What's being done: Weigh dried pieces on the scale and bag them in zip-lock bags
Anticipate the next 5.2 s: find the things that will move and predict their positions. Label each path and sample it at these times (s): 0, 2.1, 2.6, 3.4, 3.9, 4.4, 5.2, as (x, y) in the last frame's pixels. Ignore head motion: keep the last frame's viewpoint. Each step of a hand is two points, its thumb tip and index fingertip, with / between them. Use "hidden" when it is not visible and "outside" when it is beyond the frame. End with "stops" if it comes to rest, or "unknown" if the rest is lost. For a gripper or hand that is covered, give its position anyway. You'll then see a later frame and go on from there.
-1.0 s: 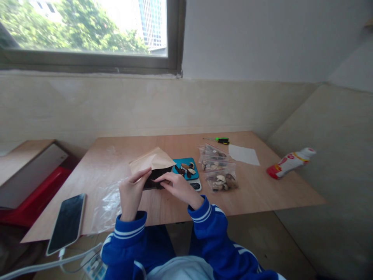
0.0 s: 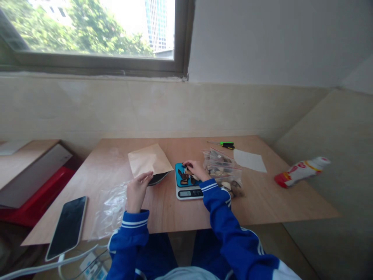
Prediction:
brown kraft paper pouch: (150, 163) (159, 173) (158, 171) (156, 170) (156, 171) (155, 171) (156, 167)
left hand: (152, 176)/(153, 173) (151, 192)/(154, 182) (148, 186)/(151, 178) (144, 183)/(147, 177) (142, 185)/(146, 179) (143, 185)/(146, 180) (148, 184)/(151, 177)

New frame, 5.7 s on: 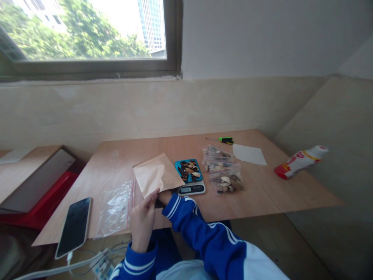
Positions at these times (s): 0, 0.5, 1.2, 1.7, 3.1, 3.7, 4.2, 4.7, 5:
brown kraft paper pouch: (157, 175) (155, 169) (152, 163) stops
clear zip-lock bag: hidden hidden hidden (122, 204) (135, 201) (161, 181) (163, 190) (165, 191) (165, 191)
bunch of dried slices: hidden hidden hidden hidden (196, 174) (196, 174) (196, 174) (198, 171) (198, 166)
left hand: (154, 197)/(158, 189) (151, 188)/(155, 182) (132, 204)/(131, 196) (127, 203)/(127, 205) (143, 198)/(141, 189) (160, 178)/(159, 171) (160, 180)/(159, 175) (163, 181)/(164, 177) (164, 181)/(164, 176)

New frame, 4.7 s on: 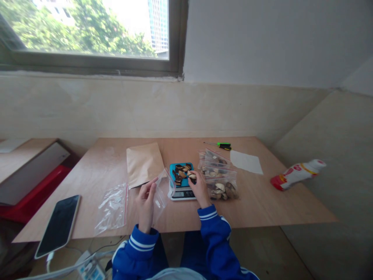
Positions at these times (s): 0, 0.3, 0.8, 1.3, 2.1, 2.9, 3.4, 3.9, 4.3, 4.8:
bunch of dried slices: (192, 177) (191, 172) (157, 206) (155, 206) (157, 208) hidden hidden hidden hidden hidden
bunch of dried slices: hidden hidden hidden hidden hidden (179, 177) (184, 183) (185, 187) (188, 183) hidden
right hand: (191, 178)/(190, 173) (188, 173)/(190, 168) (173, 178)/(168, 175) (178, 182)/(175, 176) (166, 183)/(168, 171) (177, 176)/(179, 172) (188, 174)/(183, 172) (183, 185)/(186, 175) (186, 183)/(183, 180) (176, 173)/(174, 165)

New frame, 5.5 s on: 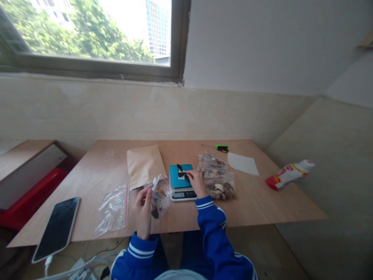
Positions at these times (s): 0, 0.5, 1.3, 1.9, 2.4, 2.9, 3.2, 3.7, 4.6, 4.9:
clear zip-lock bag: (158, 199) (161, 201) (158, 199) (155, 202) (156, 203) (154, 203) (155, 203) (155, 203) (159, 197) (163, 190)
bunch of dried slices: (186, 175) (174, 177) hidden hidden hidden hidden hidden hidden hidden hidden
left hand: (151, 190)/(152, 187) (155, 190)/(156, 186) (151, 193)/(152, 189) (146, 198)/(147, 193) (147, 197)/(148, 192) (144, 198)/(146, 192) (144, 198)/(147, 193) (145, 198)/(147, 192) (149, 197)/(150, 192) (154, 199)/(154, 194)
right hand: (188, 174)/(184, 173) (177, 176)/(175, 167) (187, 177)/(184, 175) (189, 173)/(186, 170) (181, 180)/(178, 172) (190, 174)/(186, 172) (188, 174)/(183, 174) (168, 175)/(163, 172) (172, 184)/(167, 179) (167, 198)/(169, 179)

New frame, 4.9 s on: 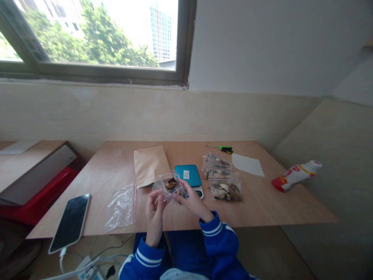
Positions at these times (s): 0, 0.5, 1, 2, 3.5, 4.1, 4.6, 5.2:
clear zip-lock bag: (170, 188) (176, 195) (178, 197) (182, 197) (180, 194) (178, 196) stops
left hand: (161, 196)/(161, 192) (160, 192)/(157, 187) (161, 192)/(162, 193) (163, 189)/(166, 192) (174, 191)/(175, 190) (175, 193)/(173, 193) (174, 193)/(171, 189) (174, 194)/(173, 194)
right hand: (174, 196)/(175, 178) (189, 185)/(183, 188) (198, 181)/(193, 184) (199, 185)/(195, 187) (180, 188)/(178, 186) (177, 189)/(176, 191) stops

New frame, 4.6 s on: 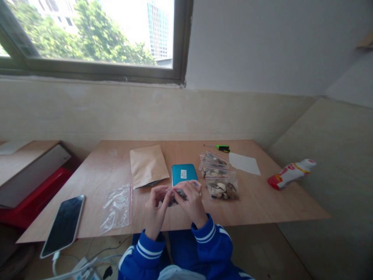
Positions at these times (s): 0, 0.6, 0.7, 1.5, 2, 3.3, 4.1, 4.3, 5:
clear zip-lock bag: (175, 196) (174, 198) (174, 199) (175, 199) (173, 198) (169, 198) (165, 200) (165, 200) (217, 184)
left hand: (171, 193)/(167, 189) (170, 194)/(170, 194) (170, 195)/(170, 194) (170, 195)/(169, 195) (164, 192)/(165, 193) (160, 192)/(161, 191) (145, 189)/(150, 194) (145, 189)/(150, 195) (149, 188)/(148, 179)
right hand: (174, 190)/(173, 191) (173, 191)/(173, 192) (174, 190)/(173, 193) (181, 188)/(176, 195) (177, 188)/(174, 193) (181, 189)/(176, 194) (181, 189)/(179, 194) (181, 189)/(180, 193) (223, 183)/(224, 183)

